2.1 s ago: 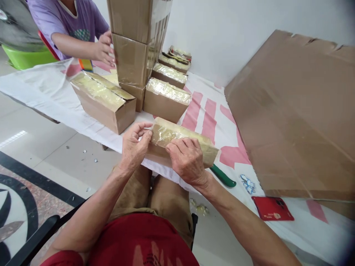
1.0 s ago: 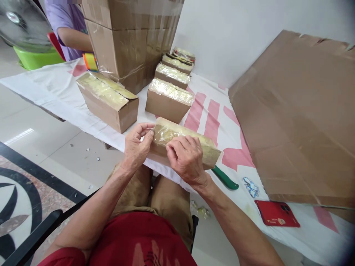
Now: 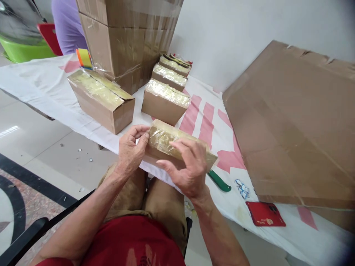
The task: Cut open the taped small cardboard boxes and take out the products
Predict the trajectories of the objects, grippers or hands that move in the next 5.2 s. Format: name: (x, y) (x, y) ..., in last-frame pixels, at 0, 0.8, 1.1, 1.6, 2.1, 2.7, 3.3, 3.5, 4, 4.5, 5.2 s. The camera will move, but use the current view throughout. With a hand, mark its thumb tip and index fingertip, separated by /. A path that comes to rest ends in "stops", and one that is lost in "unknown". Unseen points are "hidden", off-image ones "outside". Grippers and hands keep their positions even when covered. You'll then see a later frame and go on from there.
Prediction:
small taped cardboard box: (176, 146) (177, 145) (179, 149) (181, 154) (192, 155) (190, 151) (190, 152) (192, 153) (193, 157) (187, 150) (187, 150)
strip of yellowish clear tape: (165, 141) (175, 145) (190, 154) (196, 163) (194, 161) (191, 158) (201, 169) (210, 173) (267, 194) (277, 206) (213, 203)
left hand: (150, 133)/(149, 129) (153, 136)/(151, 135) (153, 134)/(149, 134) (154, 136)/(149, 135) (187, 151)/(190, 141) (192, 143)/(178, 148) (193, 132)/(176, 144) (193, 132)/(177, 143) (188, 125)/(169, 138) unknown
right hand: (166, 150)/(173, 144) (179, 152)/(175, 151) (201, 167)/(197, 164) (211, 178)/(205, 178) (206, 180)/(197, 169) (196, 160)/(188, 163) (207, 179)/(206, 175) (222, 185)/(216, 182) (294, 216)/(262, 204) (320, 209)/(293, 214) (208, 215)/(206, 204)

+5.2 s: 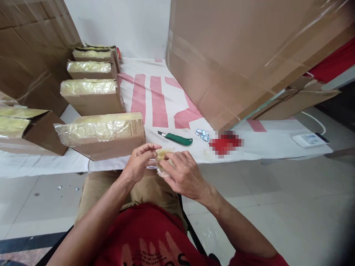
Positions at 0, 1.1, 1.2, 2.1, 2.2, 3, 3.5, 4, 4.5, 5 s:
small taped cardboard box: (104, 135) (104, 135) (104, 135) (112, 132) (113, 133) (109, 133) (105, 135) (103, 138) stops
left hand: (161, 153)/(159, 147) (100, 153)/(106, 144) (78, 136)/(76, 121) (79, 126)/(80, 119) (82, 125)/(84, 118) (84, 124)/(85, 118) (84, 124)/(84, 117) (81, 122)/(83, 118) (80, 121)/(82, 119) (78, 122)/(81, 121)
right hand: (163, 172)/(159, 164) (198, 163)/(194, 161) (184, 150)/(180, 148) (118, 118)/(116, 118) (119, 118)/(116, 119) (91, 117)/(96, 122) (87, 117)/(94, 124) (89, 116)/(90, 123) (86, 119)/(87, 122) (87, 116)/(90, 122)

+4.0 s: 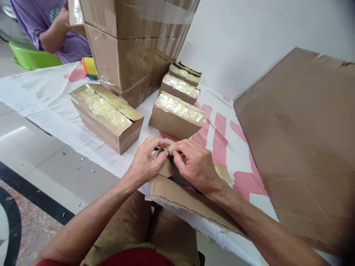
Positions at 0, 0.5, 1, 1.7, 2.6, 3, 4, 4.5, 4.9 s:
small taped cardboard box: (189, 192) (188, 193) (188, 194) (189, 193) (188, 192) (189, 189) (187, 189) (188, 184) (188, 184)
strip of yellowish clear tape: (170, 148) (168, 146) (169, 145) (171, 148) (171, 149) (171, 150) (168, 147) (173, 150) (181, 155)
left hand: (165, 151)/(171, 148) (166, 150)/(167, 148) (165, 151)/(167, 149) (166, 152)/(164, 140) (164, 152)/(162, 139) (163, 152)/(164, 141) (167, 148)/(167, 136) (162, 148)/(169, 136) (164, 149)/(168, 140)
right hand: (178, 150)/(173, 157) (174, 152)/(169, 151) (174, 148)/(171, 152) (174, 148)/(170, 152) (176, 146)/(174, 151) (175, 148)/(174, 154) (175, 147)/(171, 154) (186, 148)/(180, 153) (204, 158)/(199, 164)

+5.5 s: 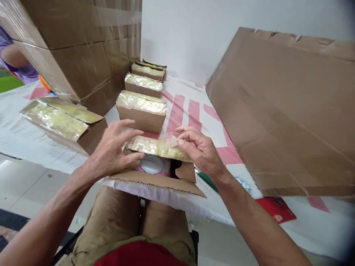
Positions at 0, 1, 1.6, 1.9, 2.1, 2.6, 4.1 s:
small taped cardboard box: (158, 166) (161, 175) (159, 162) (159, 162) (159, 162) (159, 162) (162, 158)
strip of yellowish clear tape: (169, 146) (195, 151) (259, 174) (266, 201) (243, 249) (208, 238) hidden
left hand: (143, 150)/(141, 137) (144, 146)/(155, 134) unknown
right hand: (179, 140)/(177, 144) (211, 132)/(215, 138) (314, 168)/(284, 163) (353, 219)/(301, 189) outside (214, 232)/(213, 229) (189, 167)/(197, 143)

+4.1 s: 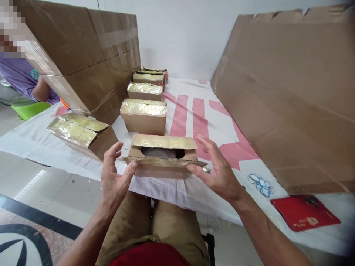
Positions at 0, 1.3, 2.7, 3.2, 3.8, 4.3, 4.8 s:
small taped cardboard box: (163, 157) (167, 157) (165, 160) (165, 159) (167, 157) (169, 175) (183, 138)
small taped cardboard box: (144, 117) (144, 117) hidden (126, 111) stops
pink wet wipes pack: (159, 153) (159, 153) (159, 153) (157, 153) (155, 153) (164, 146) (305, 198)
left hand: (136, 161)/(121, 144) (130, 148)/(132, 140) unknown
right hand: (189, 164)/(195, 140) (168, 160)/(161, 155) (183, 114)/(185, 119) (162, 160)/(156, 158) (158, 163)/(149, 146) (171, 151)/(170, 119) (317, 198)/(341, 146)

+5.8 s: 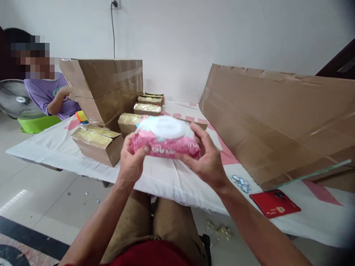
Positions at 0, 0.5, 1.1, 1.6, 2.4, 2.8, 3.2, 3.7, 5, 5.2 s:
small taped cardboard box: (191, 123) (191, 123) (191, 123) (191, 123) (191, 123) (191, 123) (191, 123) (191, 123) (168, 131) (155, 134)
pink wet wipes pack: (165, 137) (141, 124) (139, 140) (135, 138) (140, 128) (137, 128) stops
left hand: (149, 145)/(141, 133) (128, 129)/(125, 126) (138, 151)/(126, 142) (139, 152)/(133, 143) (145, 137)/(143, 132) (128, 171)/(132, 167) (115, 164)/(117, 161) (163, 143)/(160, 134) (150, 139)/(144, 136) (134, 146)/(126, 137)
right hand: (174, 154)/(187, 125) (152, 134)/(158, 111) (146, 143)/(148, 136) (141, 145)/(142, 138) (149, 145)/(146, 139) (137, 151)/(133, 148) (146, 165)/(143, 169) unknown

